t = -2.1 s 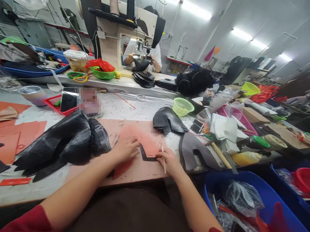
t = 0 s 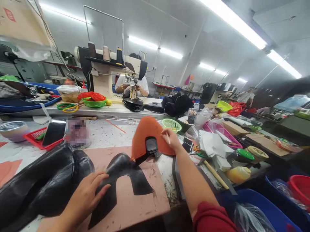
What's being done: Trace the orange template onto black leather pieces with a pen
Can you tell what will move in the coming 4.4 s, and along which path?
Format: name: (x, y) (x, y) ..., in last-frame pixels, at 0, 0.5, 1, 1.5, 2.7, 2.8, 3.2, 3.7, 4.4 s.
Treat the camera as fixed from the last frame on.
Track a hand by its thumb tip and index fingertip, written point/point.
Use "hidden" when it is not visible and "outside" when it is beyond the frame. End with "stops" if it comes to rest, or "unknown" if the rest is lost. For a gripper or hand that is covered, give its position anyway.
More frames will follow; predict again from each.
orange U-shaped template: (151, 130) (140, 141) (124, 173) (124, 171) (125, 173) (124, 173) (125, 170) (126, 171) (123, 166)
white marking pen: (167, 137) (162, 153) (151, 191) (154, 196) (115, 211) (132, 188) (133, 199) (156, 192) (162, 191)
black leather piece: (121, 169) (115, 178) hidden hidden hidden hidden hidden hidden hidden
left hand: (107, 186)/(108, 177) (95, 188)/(100, 173) (108, 200)/(114, 185) (112, 195)/(116, 181) (111, 197)/(115, 184) (112, 198)/(116, 184) (115, 197)/(116, 184) (122, 191)/(120, 178) (137, 187)/(139, 173)
right hand: (160, 137)/(160, 137) (153, 149)/(153, 148) (144, 197)/(143, 190) (148, 197)/(146, 196) (105, 210)/(104, 217) (120, 193)/(120, 201) (127, 198)/(125, 205) (147, 190)/(145, 190) (157, 185)/(152, 182)

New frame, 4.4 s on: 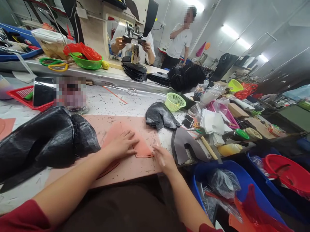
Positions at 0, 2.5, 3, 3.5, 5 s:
orange U-shaped template: (122, 134) hidden (186, 114) (122, 138) (122, 141)
white marking pen: (159, 157) hidden (202, 140) (136, 139) (143, 154)
black leather piece: (46, 134) (34, 142) (121, 135) (122, 145) (122, 148)
left hand: (136, 152)/(138, 141) (10, 137)/outside (107, 132)/(107, 120) (107, 159)/(112, 146) (109, 165)/(114, 152)

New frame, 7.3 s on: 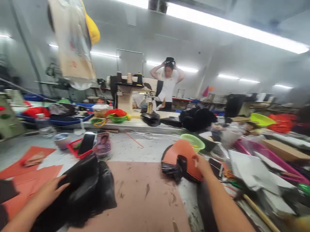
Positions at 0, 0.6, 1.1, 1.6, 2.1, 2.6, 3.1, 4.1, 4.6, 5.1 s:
orange U-shaped template: (183, 153) (214, 161) (179, 162) (141, 188) (141, 191) (141, 191) (142, 192) (142, 186) stops
white marking pen: hidden (249, 194) (223, 208) (161, 194) (167, 203) (156, 213) outside outside (165, 226) (160, 193)
black leather piece: hidden (106, 170) (140, 191) (141, 200) (139, 205) (139, 205) (139, 206) (160, 231) stops
right hand: (192, 159)/(191, 160) (229, 178)/(229, 176) (203, 184)/(201, 184) (157, 193)/(154, 193) (162, 199)/(158, 197) (146, 213)/(142, 216) outside (173, 223)/(166, 221) (166, 220)/(165, 226) (155, 190)/(155, 189)

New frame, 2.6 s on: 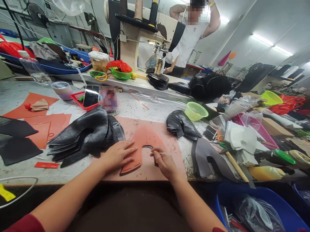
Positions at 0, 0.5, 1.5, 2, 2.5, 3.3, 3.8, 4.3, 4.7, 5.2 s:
orange U-shaped template: (146, 140) (147, 141) (147, 136) (147, 136) (147, 135) (176, 112) (145, 141) stops
white marking pen: (161, 153) (133, 166) (176, 168) (165, 161) (163, 142) (199, 124) (165, 154) (170, 167) stops
black leather piece: (147, 147) (147, 148) (165, 162) (163, 162) (167, 162) (183, 123) stops
black leather piece: (87, 128) (87, 128) (87, 128) (87, 128) (87, 128) (143, 141) (139, 156) hidden hidden hidden
left hand: (133, 158)/(137, 148) (131, 158)/(136, 150) (155, 157)/(159, 150) (158, 157)/(159, 150) (156, 153)/(156, 148) (123, 156)/(126, 149) (132, 158)/(135, 148) (133, 157)/(138, 148) stops
right hand: (153, 152)/(149, 154) (130, 166)/(127, 171) (172, 160)/(166, 158) (167, 158)/(165, 161) (158, 140)/(159, 139) (189, 118)/(187, 118) (159, 156)/(158, 151) (162, 167)/(162, 163) stops

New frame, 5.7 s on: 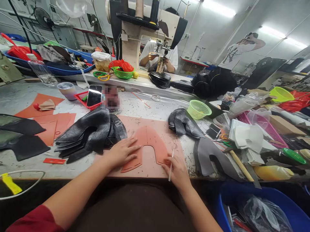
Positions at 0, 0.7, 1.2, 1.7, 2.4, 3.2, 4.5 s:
orange U-shaped template: (147, 140) (148, 140) (148, 141) (148, 138) (147, 135) (149, 131) hidden
white marking pen: (171, 165) (173, 164) (132, 167) (175, 167) (166, 160) (162, 138) hidden
black leather piece: (91, 126) (91, 126) (91, 126) (91, 126) (91, 126) (91, 126) (118, 126)
left hand: (136, 155)/(140, 146) (137, 155)/(140, 146) (135, 155)/(140, 147) (142, 150)/(143, 146) (157, 156)/(160, 147) (154, 148)/(154, 141) (110, 121)/(112, 110)
right hand: (164, 163)/(164, 160) (166, 159)/(162, 155) (126, 169)/(125, 173) (169, 162)/(166, 161) (172, 156)/(167, 159) (157, 135)/(159, 134) unknown

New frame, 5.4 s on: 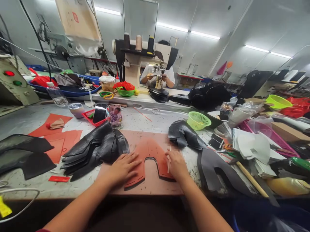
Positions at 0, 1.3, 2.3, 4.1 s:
orange U-shaped template: (150, 151) (151, 154) (149, 150) (186, 125)
white marking pen: (169, 159) (143, 179) (179, 180) (196, 130)
black leather piece: (151, 159) hidden hidden (176, 140)
left hand: (136, 173)/(141, 162) (138, 174)/(142, 164) (160, 171)/(164, 162) (94, 136)/(93, 137)
right hand: (167, 156)/(164, 156) (137, 181)/(136, 184) (172, 177)/(169, 176) (193, 127)/(194, 127)

